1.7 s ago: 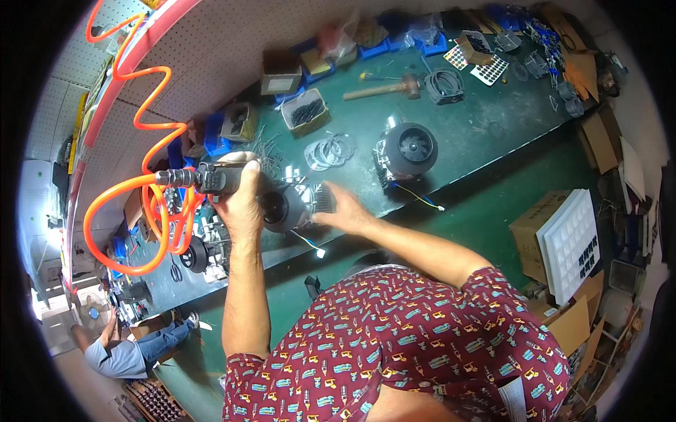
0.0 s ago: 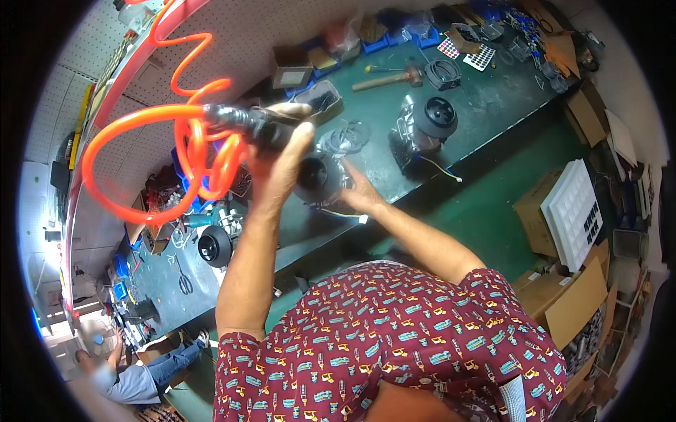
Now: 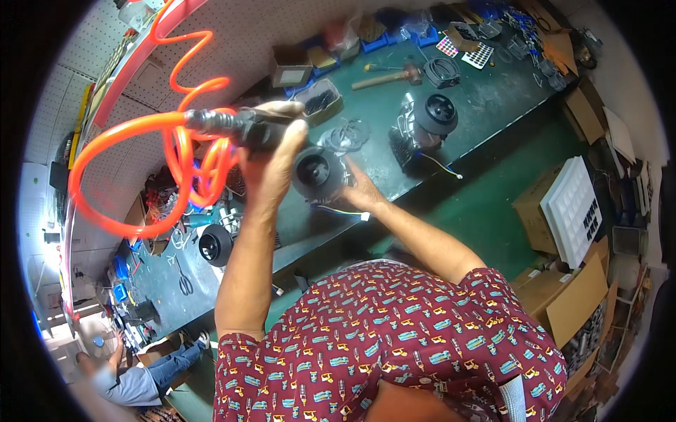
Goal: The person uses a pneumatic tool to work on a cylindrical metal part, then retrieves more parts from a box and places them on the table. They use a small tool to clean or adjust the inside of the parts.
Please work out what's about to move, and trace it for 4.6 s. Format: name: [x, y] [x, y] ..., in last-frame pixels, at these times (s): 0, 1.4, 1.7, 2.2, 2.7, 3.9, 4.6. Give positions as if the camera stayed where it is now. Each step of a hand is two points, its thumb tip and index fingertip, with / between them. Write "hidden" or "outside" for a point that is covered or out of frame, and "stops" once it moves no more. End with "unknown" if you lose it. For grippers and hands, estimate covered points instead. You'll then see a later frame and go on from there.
pneumatic screwdriver with orange coiled hose: [259, 130] [251, 194] [256, 194] [256, 226] [280, 226] [299, 193] [210, 166]
left hand: [301, 127]/[290, 112] [285, 191]/[271, 182] [288, 191]/[276, 181] [300, 214]/[281, 195] [316, 211]/[299, 195] [338, 192]/[327, 179] [244, 158]/[233, 148]
right hand: [332, 192]/[339, 157] [323, 198]/[344, 161] [324, 197]/[345, 162] [317, 207]/[345, 165] unknown

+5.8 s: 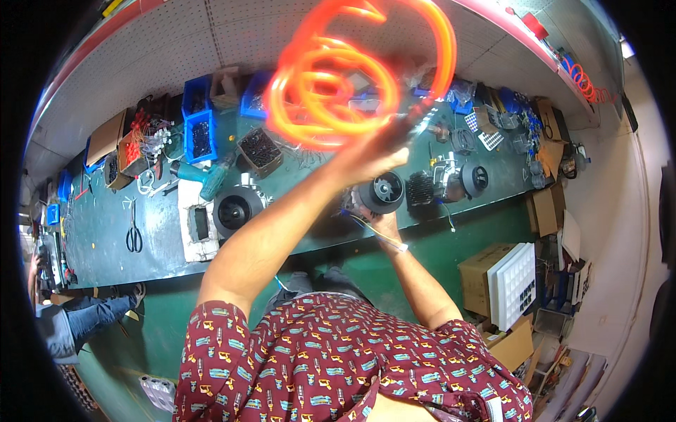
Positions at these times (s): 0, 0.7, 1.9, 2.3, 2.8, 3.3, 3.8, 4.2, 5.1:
pneumatic screwdriver with orange coiled hose: [395, 133] [401, 127] [192, 152] [193, 144] [196, 147] [223, 150] [174, 162] [143, 230] [148, 241]
left hand: [406, 154]/[408, 144] [412, 148]/[412, 136] [226, 154]/[218, 132] [223, 148]/[217, 128] [226, 153]/[222, 132] [254, 164]/[249, 147] [215, 164]/[207, 138] [176, 227]/[162, 208] [182, 236]/[170, 219]
right hand: [359, 209]/[364, 193] [358, 209]/[370, 185] [304, 207]/[313, 182] [251, 225]/[277, 197] [247, 226]/[271, 197] [247, 228]/[269, 199] [248, 226]/[293, 203] [246, 230]/[269, 210] [250, 230]/[274, 211]

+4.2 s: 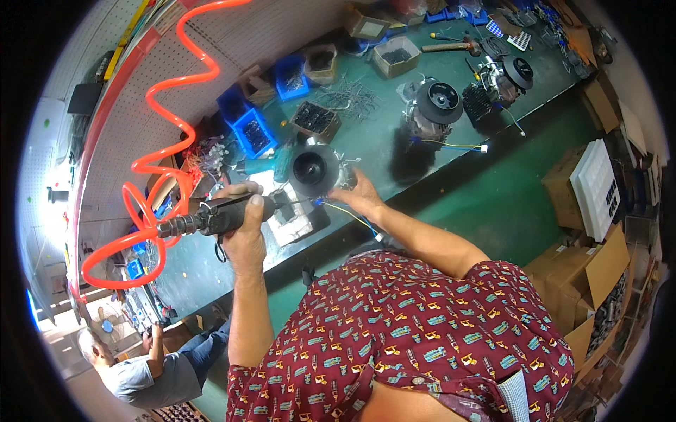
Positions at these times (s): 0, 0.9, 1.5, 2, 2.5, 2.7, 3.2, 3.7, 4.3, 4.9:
pneumatic screwdriver with orange coiled hose: [225, 214] [233, 224] [245, 206] [238, 224] [272, 211] [278, 210] [307, 180] [307, 181] [209, 168] [215, 161]
pump motor with black impeller: [319, 171] [322, 172] [320, 175] [317, 172] [317, 172] [318, 170] [333, 172] stops
left hand: [257, 200]/[237, 189] [265, 208]/[249, 197] [281, 197]/[266, 189] [276, 213]/[257, 195] [314, 198]/[295, 180] [320, 198]/[304, 180] [343, 180]/[333, 166] [342, 178]/[330, 160] [244, 157]/[228, 147] [246, 151]/[238, 143]

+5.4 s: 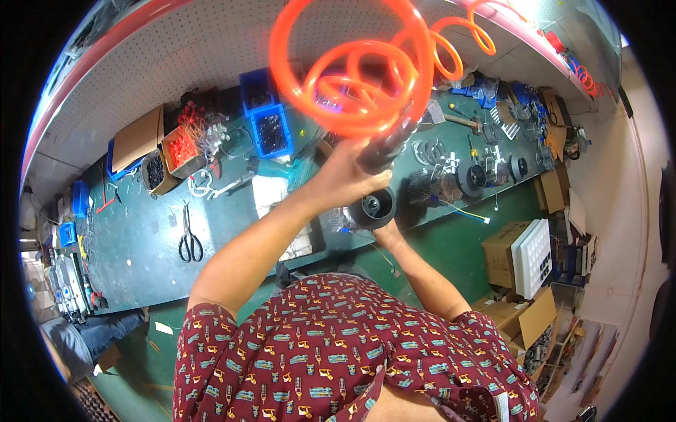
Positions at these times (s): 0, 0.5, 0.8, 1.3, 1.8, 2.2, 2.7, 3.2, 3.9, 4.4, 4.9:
pneumatic screwdriver with orange coiled hose: [382, 151] [371, 144] [298, 127] [290, 168] [283, 149] [279, 152] [272, 157] stops
pump motor with black impeller: [456, 181] [456, 181] [456, 181] [456, 181] [456, 181] [456, 181] [452, 178] [425, 210] [126, 226] [136, 241] [146, 250]
pump motor with black impeller: [368, 209] [365, 204] [364, 204] [364, 204] [364, 204] [364, 204] [366, 204] [268, 250] [106, 245] [115, 251] [112, 262]
left hand: [391, 179]/[390, 166] [385, 166]/[383, 153] [314, 149]/[310, 136] [287, 187]/[285, 175] [274, 159]/[272, 147] [299, 163]/[291, 147] [371, 201]/[353, 199] [246, 251]/[245, 246] [107, 260]/[101, 249] [127, 295]/[123, 284] [131, 291]/[117, 278]
right hand: [358, 213]/[359, 200] [356, 211]/[359, 193] [386, 215]/[389, 201] [383, 218]/[363, 194] [443, 203]/[452, 194] [482, 179]/[487, 178] [468, 168]/[465, 162] [446, 188]/[433, 169] [126, 214]/[119, 205] [166, 282]/[155, 277] [166, 271]/[163, 259]

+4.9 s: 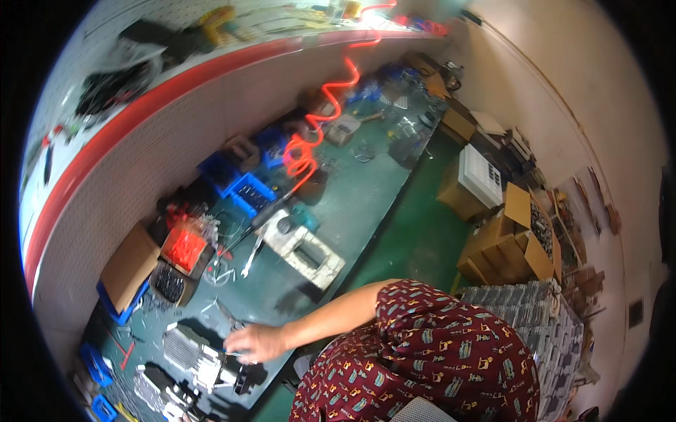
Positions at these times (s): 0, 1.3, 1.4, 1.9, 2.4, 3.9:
pump motor with black impeller: [415, 129] [393, 140] [389, 144] [281, 303] [211, 380] [180, 360]
left hand: [213, 417]/[191, 412] [337, 298]/[329, 297] [342, 284]/[332, 285] [261, 334]/[274, 296] [209, 411]/[195, 377] [170, 366]/[148, 379]
right hand: [246, 358]/[235, 350] [403, 127]/[403, 130] [400, 127]/[398, 129] [308, 283]/[276, 269] [288, 377]/[237, 373] [328, 265]/[315, 260]

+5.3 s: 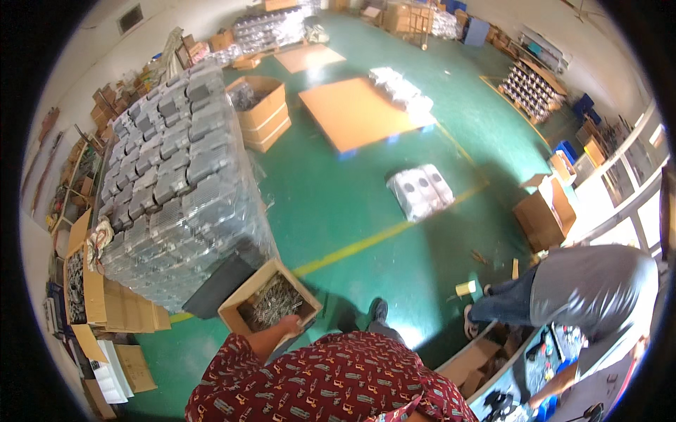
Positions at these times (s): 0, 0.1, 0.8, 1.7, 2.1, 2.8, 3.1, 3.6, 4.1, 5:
finned metal motor housing: hidden hidden hidden [245, 92] [245, 92] [245, 92] [245, 92] [244, 92] [239, 77] [260, 90]
left hand: [304, 329]/[298, 323] [294, 328]/[288, 324] [292, 230]/[289, 232] [260, 161]/[259, 165] [255, 122]/[254, 126] [268, 131]/[270, 130] [294, 106]/[294, 112] [297, 109]/[299, 114] [257, 101]/[257, 107] [266, 98]/[265, 103]
right hand: [418, 373]/[419, 375] [421, 355]/[422, 357] [409, 216]/[411, 217] [330, 90]/[331, 91] [336, 102]/[339, 103] [271, 85]/[273, 86] [254, 101]/[259, 104] [252, 100]/[254, 99] [247, 84]/[250, 84] [245, 89]/[248, 85]

